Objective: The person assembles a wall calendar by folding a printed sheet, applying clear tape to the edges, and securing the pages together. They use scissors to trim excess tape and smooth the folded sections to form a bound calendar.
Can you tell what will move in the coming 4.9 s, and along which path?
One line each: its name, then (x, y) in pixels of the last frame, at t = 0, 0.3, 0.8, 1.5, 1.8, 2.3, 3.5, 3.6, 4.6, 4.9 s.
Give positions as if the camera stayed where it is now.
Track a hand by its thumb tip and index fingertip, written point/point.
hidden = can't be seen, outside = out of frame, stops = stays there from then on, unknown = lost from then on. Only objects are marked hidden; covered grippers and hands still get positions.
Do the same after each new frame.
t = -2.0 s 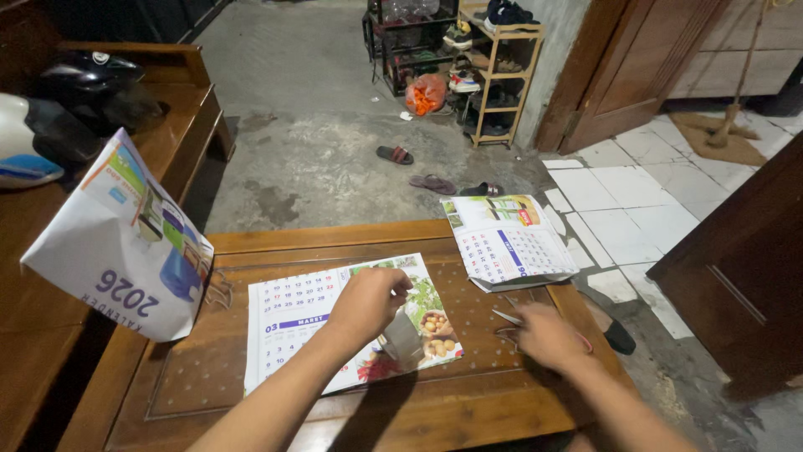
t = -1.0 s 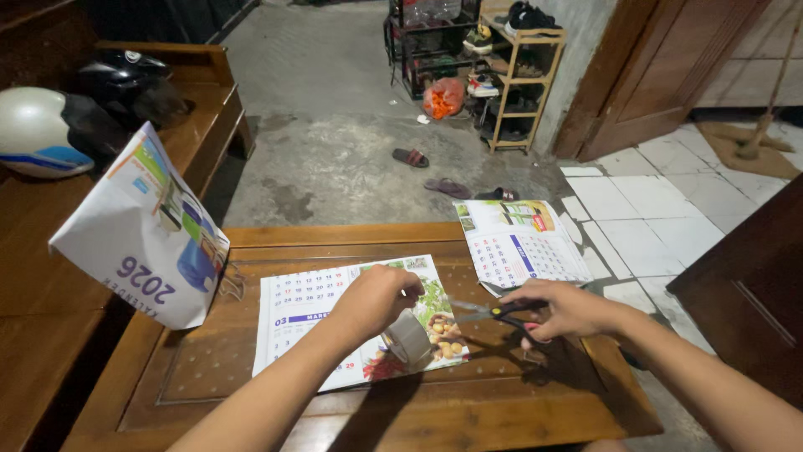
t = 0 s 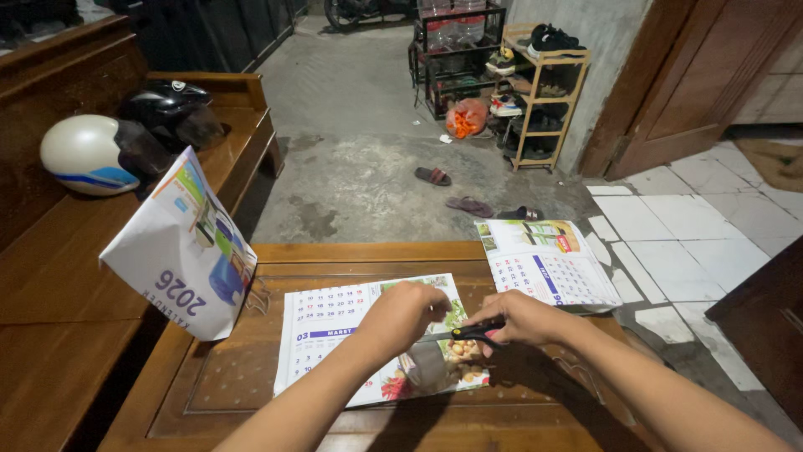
scissors with black and red handles: (464, 333) (494, 317) (574, 364) (555, 362) stops
roll of clear tape: (424, 363) (401, 345) (401, 345) (378, 302) (390, 311) (425, 265) (447, 299) (440, 300) stops
left hand: (435, 315)/(444, 312) (424, 282)/(430, 267) (366, 339)/(367, 328) (339, 375)/(342, 363) (351, 367)/(349, 325) (355, 392)/(344, 338) (351, 351)/(362, 311) (351, 358)/(370, 324) (308, 392)/(339, 355) (326, 399)/(343, 363)
right hand: (489, 345)/(458, 325) (513, 351)/(497, 311) (590, 390)/(589, 357) (401, 322)/(419, 299) (411, 332)/(423, 309) (451, 249)/(452, 260) (444, 316)/(455, 316) (403, 350)/(424, 319) (362, 418)/(355, 380) (337, 405)/(343, 397)

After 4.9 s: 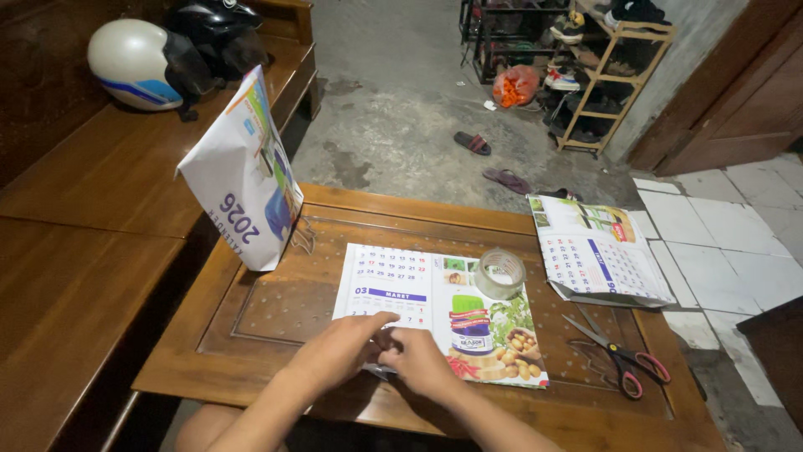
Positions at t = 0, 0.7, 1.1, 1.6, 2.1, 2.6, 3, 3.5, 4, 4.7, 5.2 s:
folded March calendar sheet: (435, 313) (437, 312) (433, 306) (435, 310) (437, 308) (439, 305) (442, 304) (443, 298) (446, 287) (450, 287) (455, 293)
left hand: (373, 350)/(395, 318) (350, 352)/(335, 347) (343, 326)/(352, 329) (379, 332)/(385, 340) (406, 339)/(394, 337) (411, 351)/(393, 334) (405, 339)/(392, 314) (414, 332)/(392, 294) (391, 299)/(392, 287) (406, 297)/(413, 273) (394, 301)/(410, 290)
right hand: (379, 357)/(383, 350) (409, 362)/(408, 345) (414, 354)/(415, 348) (397, 360)/(400, 337) (409, 348)/(408, 330) (405, 337)/(405, 332) (409, 317)/(407, 314) (406, 316)/(408, 305) (403, 301)/(405, 289) (416, 300)/(413, 289) (418, 309)/(423, 297)

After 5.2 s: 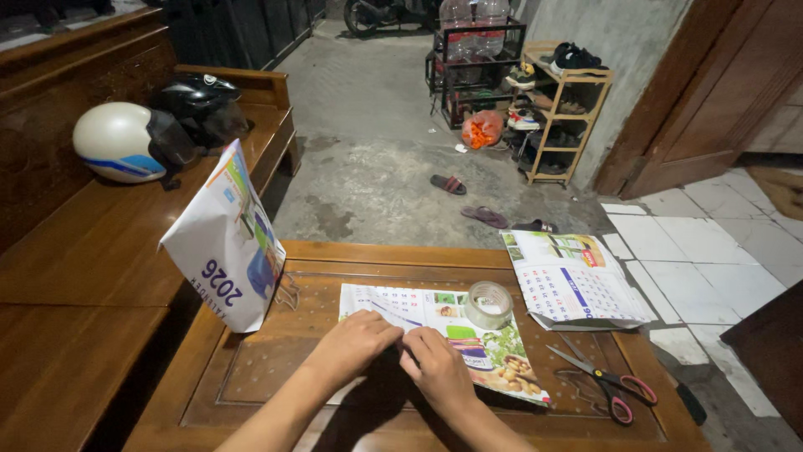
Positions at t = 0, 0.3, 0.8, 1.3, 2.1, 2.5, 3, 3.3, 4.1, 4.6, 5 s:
roll of clear tape: (488, 305) (488, 305) (488, 305) (488, 305) (492, 304) (520, 337) (533, 348) stops
folded March calendar sheet: (434, 335) (431, 341) (429, 342) (427, 351) (417, 360) (390, 362) (377, 353) (379, 358) (374, 340) (381, 346) (398, 356)
left hand: (379, 349)/(394, 336) (393, 351)/(403, 339) (385, 361)/(387, 354) (377, 392)/(381, 375) (344, 402)/(306, 369) (308, 391)/(290, 382) (307, 393)/(307, 390) (299, 382)/(291, 366) (448, 429)/(436, 377) (425, 422)/(436, 392) (310, 372)/(272, 379)
right hand: (403, 355)/(406, 342) (414, 352)/(416, 341) (405, 360)/(403, 350) (396, 391)/(398, 382) (488, 332)/(495, 319) (509, 360)/(516, 348) (473, 352)/(490, 340) (476, 353)/(476, 359) (461, 380)/(453, 382) (459, 382)/(460, 374) (491, 400)/(496, 379)

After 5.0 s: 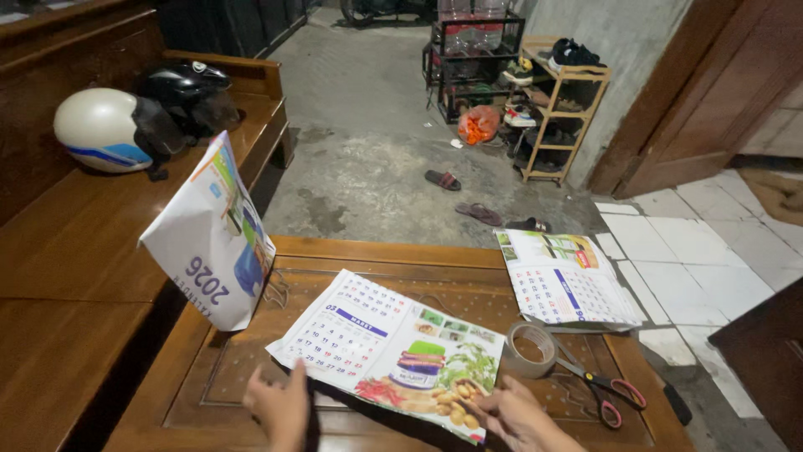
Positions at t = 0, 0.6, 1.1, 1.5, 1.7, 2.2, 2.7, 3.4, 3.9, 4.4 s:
folded March calendar sheet: (389, 352) (379, 326) (407, 335) (417, 336) (408, 341) (412, 335) (398, 338) (399, 344) (396, 337) (407, 342)
left hand: (299, 365)/(260, 371) (285, 395)/(287, 385) (368, 425)/(363, 412) (329, 390)/(322, 365) (329, 400)/(321, 375) (347, 389)/(332, 358) (335, 360)/(313, 331) (327, 396)/(324, 350) (351, 382)/(343, 349) (351, 420)/(352, 380)
right hand: (481, 399)/(487, 377) (472, 290)/(470, 248) (397, 450)/(390, 414) (411, 426)/(406, 414) (413, 437)/(410, 403) (401, 395)/(402, 386) (381, 382)/(381, 367) (380, 359)/(366, 341) (386, 357)/(364, 345) (415, 391)/(386, 373)

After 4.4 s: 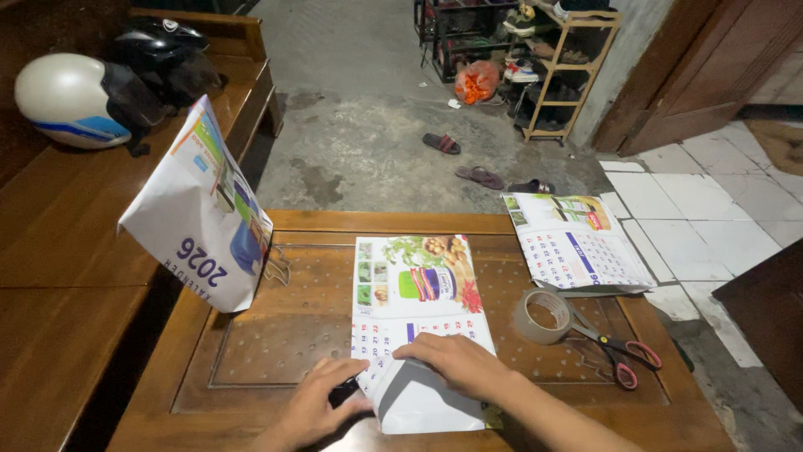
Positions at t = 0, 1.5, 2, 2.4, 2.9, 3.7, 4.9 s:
folded March calendar sheet: (420, 321) (414, 325) (415, 324) (416, 326) (418, 329) (407, 323) (391, 304)
left hand: (367, 404)/(365, 363) (370, 374)/(373, 364) (370, 384)/(373, 377) (371, 375)/(367, 376) (376, 397)/(378, 365) (368, 409)/(374, 371) (379, 383)/(390, 350)
right hand: (433, 372)/(401, 355) (403, 353)/(396, 338) (398, 387)/(391, 385) (399, 370)/(404, 372) (385, 371)/(398, 354) (377, 420)/(387, 383) (475, 334)/(486, 305)

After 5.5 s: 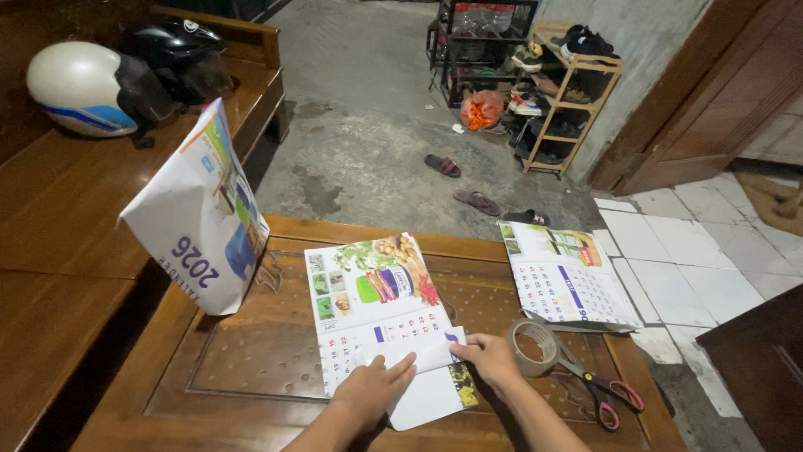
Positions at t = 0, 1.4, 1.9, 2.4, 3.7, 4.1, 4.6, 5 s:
left hand: (382, 402)/(412, 368) (428, 367)/(440, 350) (435, 368)/(442, 342) (434, 369)/(455, 350) (440, 372)/(451, 356) (433, 374)/(447, 351) (437, 381)/(442, 348) (440, 376)/(437, 340)
right hand: (455, 349)/(458, 347) (470, 363)/(454, 354) (464, 370)/(455, 360) (464, 377)/(478, 402) (459, 372)/(459, 362) (444, 394)/(455, 369) (445, 390)/(450, 354) (450, 380)/(447, 358)

